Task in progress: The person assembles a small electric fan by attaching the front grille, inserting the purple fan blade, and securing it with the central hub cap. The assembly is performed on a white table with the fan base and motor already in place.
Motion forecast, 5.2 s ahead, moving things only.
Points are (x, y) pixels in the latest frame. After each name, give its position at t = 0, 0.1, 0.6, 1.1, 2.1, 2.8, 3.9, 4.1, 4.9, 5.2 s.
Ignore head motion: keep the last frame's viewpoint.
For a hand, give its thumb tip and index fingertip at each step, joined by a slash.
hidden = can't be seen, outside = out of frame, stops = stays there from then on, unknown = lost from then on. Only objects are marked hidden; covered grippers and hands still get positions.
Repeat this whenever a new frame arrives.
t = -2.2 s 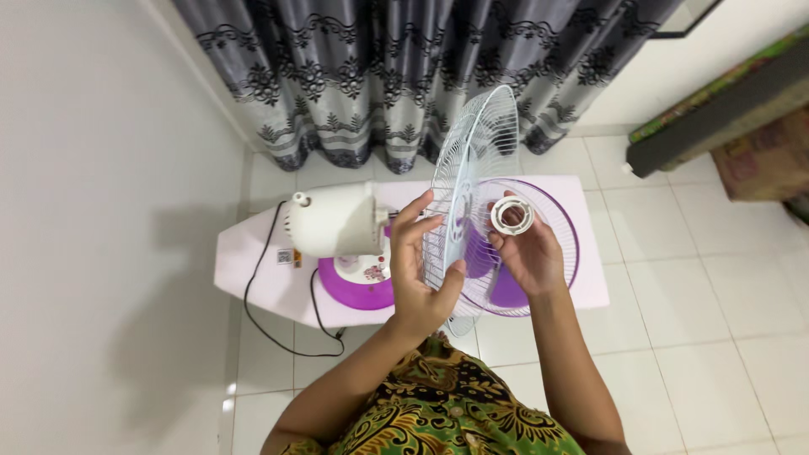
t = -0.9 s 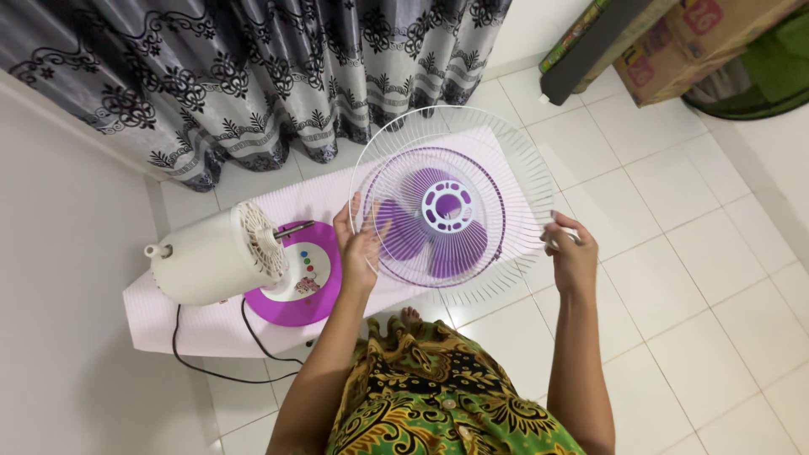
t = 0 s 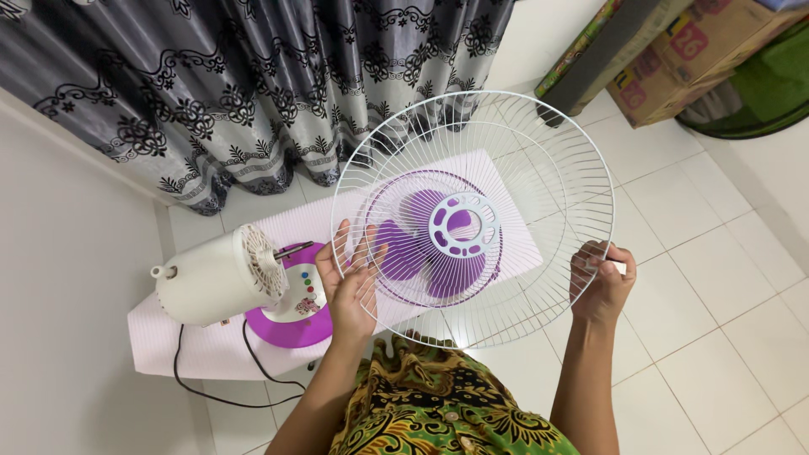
white wire fan grille: (466, 224) (464, 224) (444, 222) (434, 230) (427, 239) stops
white plastic lock nut: (614, 267) (611, 265) (566, 235) (534, 238) (489, 231) (444, 243) (439, 251) (440, 251) (515, 229) hidden
left hand: (364, 270)/(342, 235) (359, 262)/(341, 235) (359, 231)/(355, 218) (361, 234)/(356, 220) (386, 223)/(388, 208) (454, 267)/(447, 220) (449, 269)/(428, 232) (453, 277)/(429, 232) (374, 245)/(346, 229) (369, 245)/(350, 231)
right hand: (605, 264)/(607, 253) (600, 259)/(605, 249) (545, 229)/(548, 223) (522, 235)/(524, 231) (513, 222)/(482, 211) (448, 255)/(454, 215) (439, 266)/(447, 231) (451, 259)/(444, 231) (495, 224)/(510, 219) (495, 240)/(505, 232)

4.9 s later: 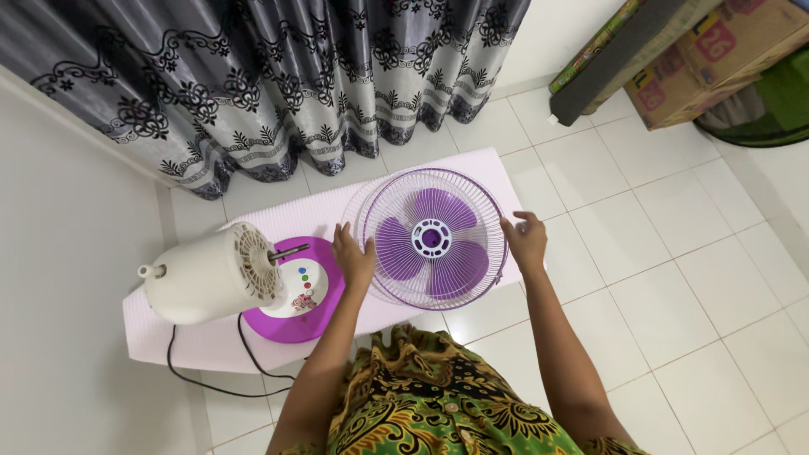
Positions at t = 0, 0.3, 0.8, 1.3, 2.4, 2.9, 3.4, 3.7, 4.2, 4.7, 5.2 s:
white wire fan grille: (431, 238) (431, 233) (433, 229) (436, 199) (235, 298) (198, 333) (202, 331) (192, 336) (193, 326) (209, 328) (207, 332)
white plastic lock nut: (521, 226) hidden hidden hidden (436, 227) (378, 245) (359, 251) (347, 253) (338, 253) hidden hidden
left hand: (374, 235)/(346, 217) (369, 234)/(350, 219) (366, 237)/(360, 221) (350, 215)/(340, 192) (220, 349)/(158, 298) (244, 352)/(170, 306) (253, 344)/(176, 303) (238, 354)/(160, 313) (260, 370)/(183, 327) (246, 336)/(218, 280) (254, 303)/(231, 317)
right hand: (500, 219)/(516, 215) (499, 235)/(510, 227) (507, 230)/(509, 229) (537, 214)/(536, 206) (417, 228)/(412, 223) (358, 247)/(356, 245) (342, 256)/(343, 254) (328, 258)/(330, 255) (322, 260)/(324, 257) (329, 262)/(328, 259) (328, 264)/(333, 262)

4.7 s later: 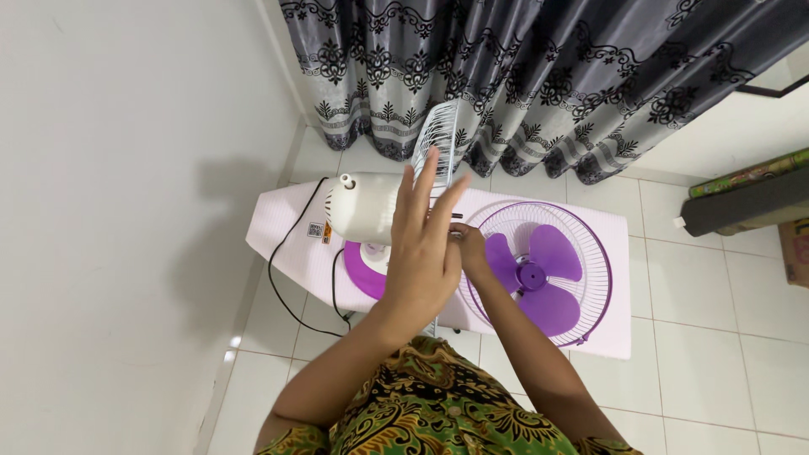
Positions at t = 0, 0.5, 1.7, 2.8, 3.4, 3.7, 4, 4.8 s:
left hand: (443, 239)/(467, 180) (480, 212)/(446, 216) (474, 225)/(460, 224) (478, 220)/(445, 216) stops
right hand: (445, 234)/(443, 232) (444, 235)/(446, 236) (446, 234)/(456, 214) (443, 226)/(447, 216) stops

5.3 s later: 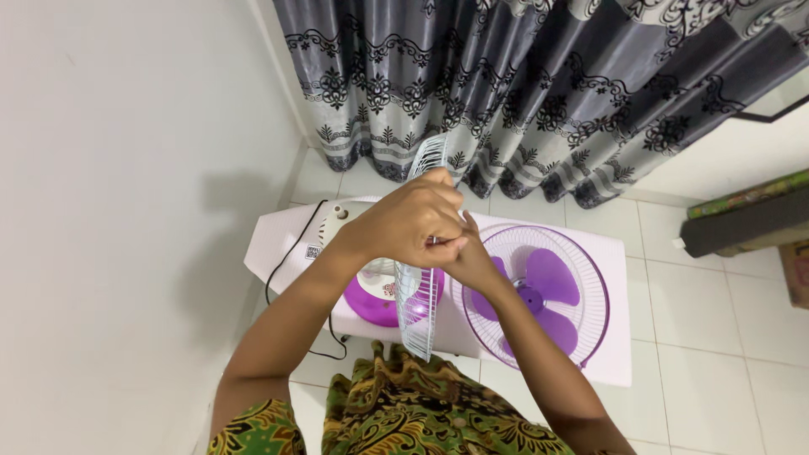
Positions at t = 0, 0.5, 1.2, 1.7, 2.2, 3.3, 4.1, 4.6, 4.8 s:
white wire fan grille: (422, 244) (413, 248) (406, 252) (407, 254) (406, 261) (403, 239) stops
left hand: (462, 246)/(428, 241) (447, 242)/(422, 243) (444, 251)/(415, 249) (442, 254)/(413, 253) (442, 268)/(407, 267) (410, 309)/(403, 257) (400, 311)/(403, 267) stops
right hand: (427, 253)/(426, 238) (426, 255)/(426, 242) (422, 257)/(412, 237) (421, 249)/(417, 243) (425, 272)/(420, 265) (421, 272)/(418, 269) (411, 256)/(410, 229) (412, 236)/(420, 241) (417, 236)/(420, 231)

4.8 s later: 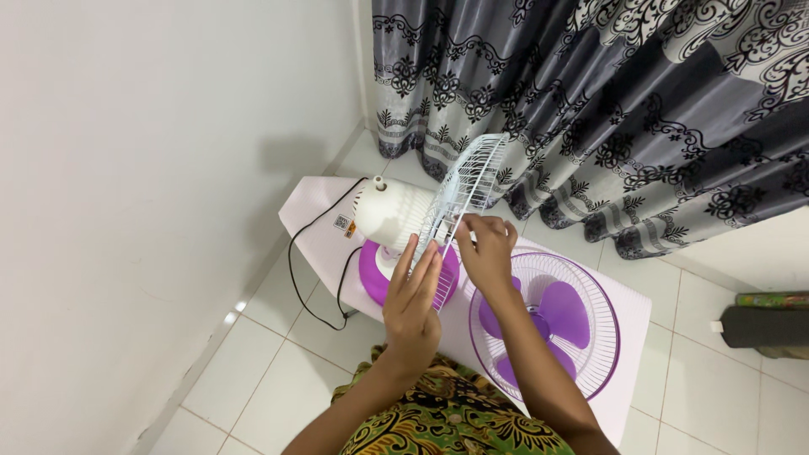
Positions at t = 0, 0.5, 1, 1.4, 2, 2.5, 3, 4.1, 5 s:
right hand: (453, 229)/(457, 226) (450, 236)/(455, 236) (453, 248)/(461, 232) (460, 242)/(468, 232) (460, 237)/(462, 247) (454, 247)/(460, 238) (450, 250)/(460, 231) (447, 251)/(459, 228) (451, 244)/(455, 234)

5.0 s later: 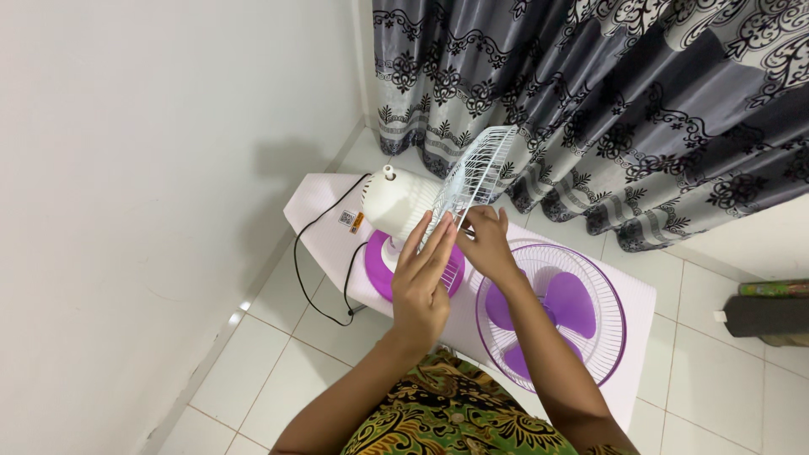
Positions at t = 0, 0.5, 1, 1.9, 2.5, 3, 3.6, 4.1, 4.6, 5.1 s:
left hand: (430, 272)/(452, 224) (431, 270)/(451, 228) (431, 269)/(453, 223) (428, 274)/(447, 231) (429, 273)/(450, 233) (430, 275)/(452, 238) (429, 277)/(450, 241) (428, 276)/(449, 243) (426, 274)/(447, 246) (423, 273)/(443, 252)

